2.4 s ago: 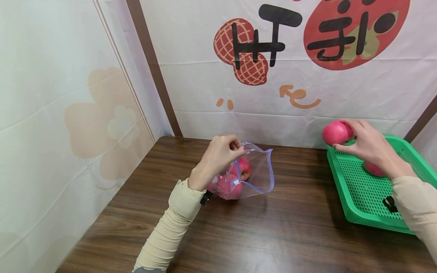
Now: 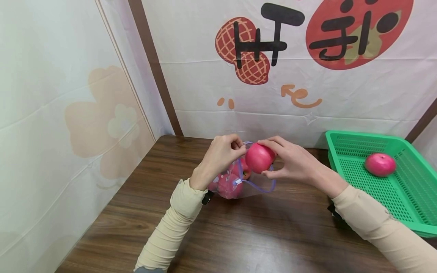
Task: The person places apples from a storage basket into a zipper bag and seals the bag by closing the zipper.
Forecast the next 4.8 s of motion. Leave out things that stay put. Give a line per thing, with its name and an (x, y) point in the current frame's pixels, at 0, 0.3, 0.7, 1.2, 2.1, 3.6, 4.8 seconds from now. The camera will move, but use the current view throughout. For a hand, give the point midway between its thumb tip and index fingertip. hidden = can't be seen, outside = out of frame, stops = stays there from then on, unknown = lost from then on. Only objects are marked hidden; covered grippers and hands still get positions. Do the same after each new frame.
red apple: (259, 158) (255, 160) (253, 184) stops
right hand: (252, 159) (247, 162) (252, 155) (284, 144) (316, 140) (356, 154) unknown

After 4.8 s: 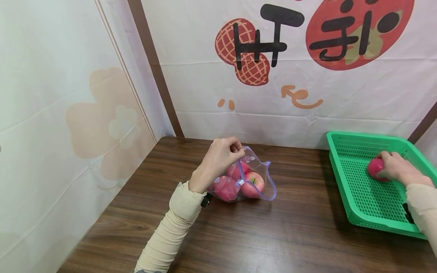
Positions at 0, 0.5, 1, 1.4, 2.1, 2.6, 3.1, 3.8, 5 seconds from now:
red apple: hidden hidden (378, 161) (373, 148) (358, 133) (340, 131) (318, 135) (293, 142) (261, 164)

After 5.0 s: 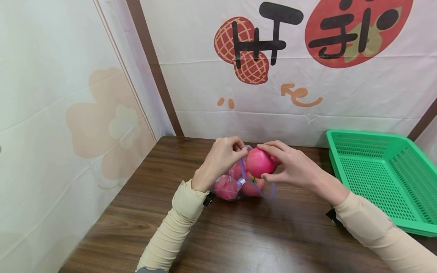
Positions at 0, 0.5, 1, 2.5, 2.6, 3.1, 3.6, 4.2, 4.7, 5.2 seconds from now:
clear zipper bag with purple seal: (240, 178) (239, 178) (238, 177) (231, 169) (231, 169) (231, 170) (232, 174) (232, 185) stops
red apple: (253, 187) (253, 187) hidden hidden hidden hidden hidden (239, 199) (242, 200) (247, 201)
red apple: (261, 162) (250, 170) (253, 183) hidden hidden (251, 187) (247, 189) (253, 194) (256, 191) (259, 186)
left hand: (236, 151) (236, 151) (238, 152) (236, 194) (236, 193) (228, 185) (220, 180) (213, 172) (206, 168) (191, 163)
right hand: (252, 163) (243, 170) (238, 184) (238, 191) (238, 191) (232, 183) (223, 179) (230, 173) (241, 172) (257, 168)

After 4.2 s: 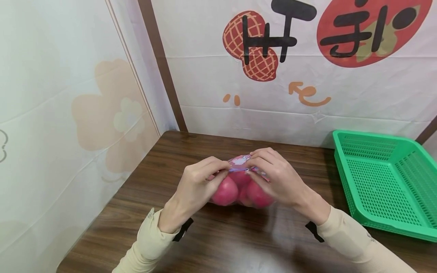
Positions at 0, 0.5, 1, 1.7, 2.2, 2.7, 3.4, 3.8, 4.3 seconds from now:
clear zipper bag with purple seal: (239, 184) (239, 185) (240, 186) (239, 182) (230, 160) (213, 138) (207, 162) (208, 168) hidden
red apple: (247, 198) (249, 199) (254, 200) (254, 198) (242, 179) (223, 151) hidden hidden hidden
red apple: (260, 193) (263, 190) (267, 185) (265, 177) (251, 157) (229, 136) (224, 173) (224, 181) hidden
left hand: (221, 169) (213, 166) (198, 160) (186, 154) (181, 132) (169, 117) (160, 173) (161, 187) unknown
right hand: (237, 171) (248, 170) (263, 167) (282, 160) (266, 141) (240, 130) (232, 180) (232, 191) unknown

